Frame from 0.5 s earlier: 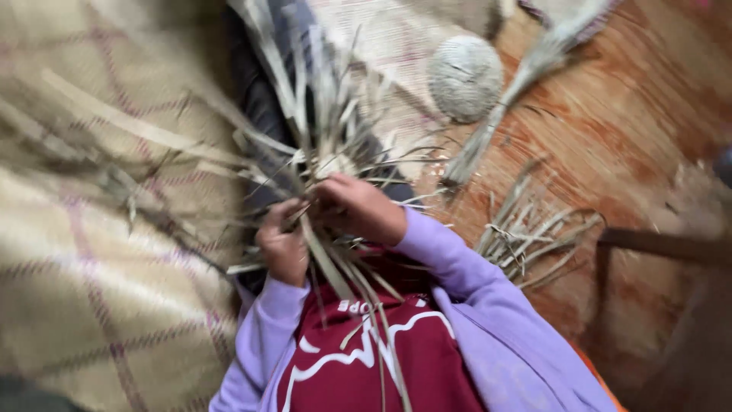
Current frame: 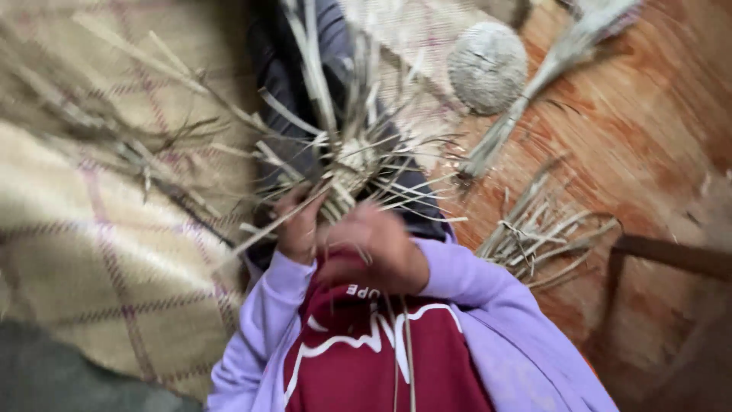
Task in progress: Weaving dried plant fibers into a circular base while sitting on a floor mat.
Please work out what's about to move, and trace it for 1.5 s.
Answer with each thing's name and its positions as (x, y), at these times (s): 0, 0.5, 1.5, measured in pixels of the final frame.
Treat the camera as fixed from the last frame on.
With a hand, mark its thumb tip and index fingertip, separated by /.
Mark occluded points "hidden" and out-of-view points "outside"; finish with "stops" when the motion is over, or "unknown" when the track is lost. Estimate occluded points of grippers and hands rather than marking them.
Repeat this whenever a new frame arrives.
left hand: (328, 188)/(322, 187) (310, 202)/(302, 186) (319, 192)/(315, 193)
right hand: (318, 284)/(315, 254) (327, 216)/(316, 183) (350, 189)/(330, 167)

